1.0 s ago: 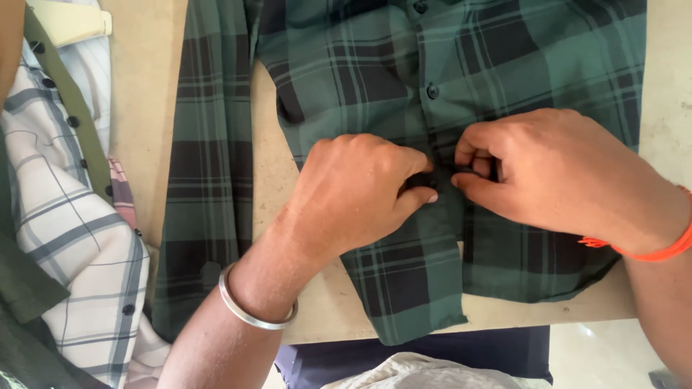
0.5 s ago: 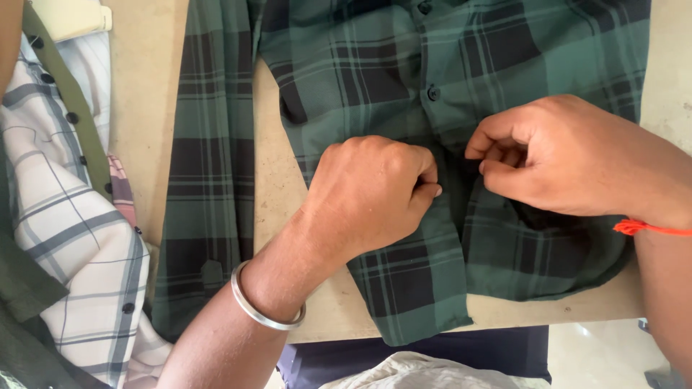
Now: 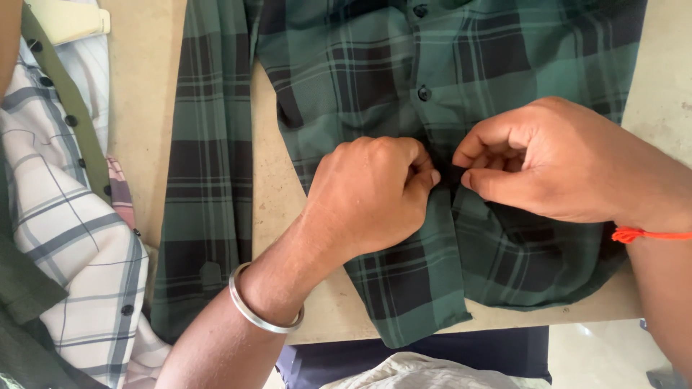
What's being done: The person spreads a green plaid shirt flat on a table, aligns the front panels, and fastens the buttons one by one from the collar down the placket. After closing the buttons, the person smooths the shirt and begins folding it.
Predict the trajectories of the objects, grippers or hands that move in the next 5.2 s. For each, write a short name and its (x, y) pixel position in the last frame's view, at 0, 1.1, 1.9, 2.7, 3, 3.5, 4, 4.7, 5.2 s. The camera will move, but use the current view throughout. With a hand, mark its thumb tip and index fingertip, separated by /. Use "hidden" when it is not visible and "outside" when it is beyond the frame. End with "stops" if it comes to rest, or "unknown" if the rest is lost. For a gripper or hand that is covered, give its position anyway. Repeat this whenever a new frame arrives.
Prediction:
green plaid shirt: (425, 108) (425, 108) (423, 110) (425, 103) (424, 103) (423, 90) (424, 110) (428, 116) (425, 116)
left hand: (421, 174)/(422, 181) (430, 159)/(423, 171) (427, 152)/(413, 174) (421, 149)/(423, 161) (425, 163)/(426, 157) (419, 138)/(425, 113) (430, 172)/(403, 164) (417, 182)/(410, 188) (428, 193)/(420, 201)
right hand: (460, 183)/(465, 174) (451, 168)/(460, 166) (472, 156)/(457, 152) (439, 169)/(454, 149) (440, 168)/(448, 143) (447, 160)/(456, 136) (457, 177)/(455, 159) (457, 190)/(455, 187) (461, 186)/(454, 185)

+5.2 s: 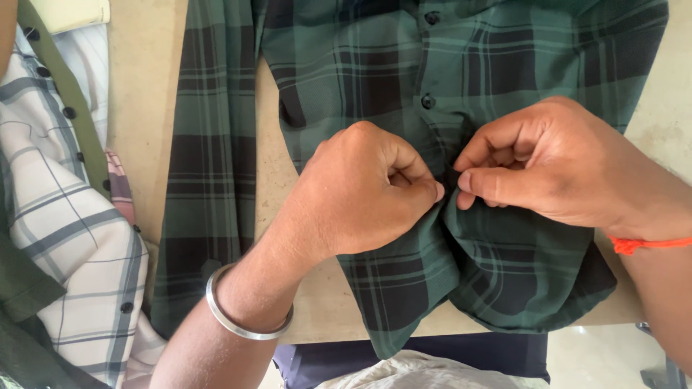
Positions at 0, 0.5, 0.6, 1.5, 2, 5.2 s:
green plaid shirt: (429, 111) (428, 109) (429, 108) (433, 90) (430, 89) (609, 269)
left hand: (431, 190)/(423, 199) (432, 174)/(426, 183) (426, 164)/(423, 172) (437, 134)/(444, 135) (439, 132)/(438, 122) unknown
right hand: (465, 183)/(458, 182) (467, 170)/(455, 169) (469, 158)/(454, 155) (455, 140)/(468, 125) (452, 137)/(459, 132) outside/(478, 332)

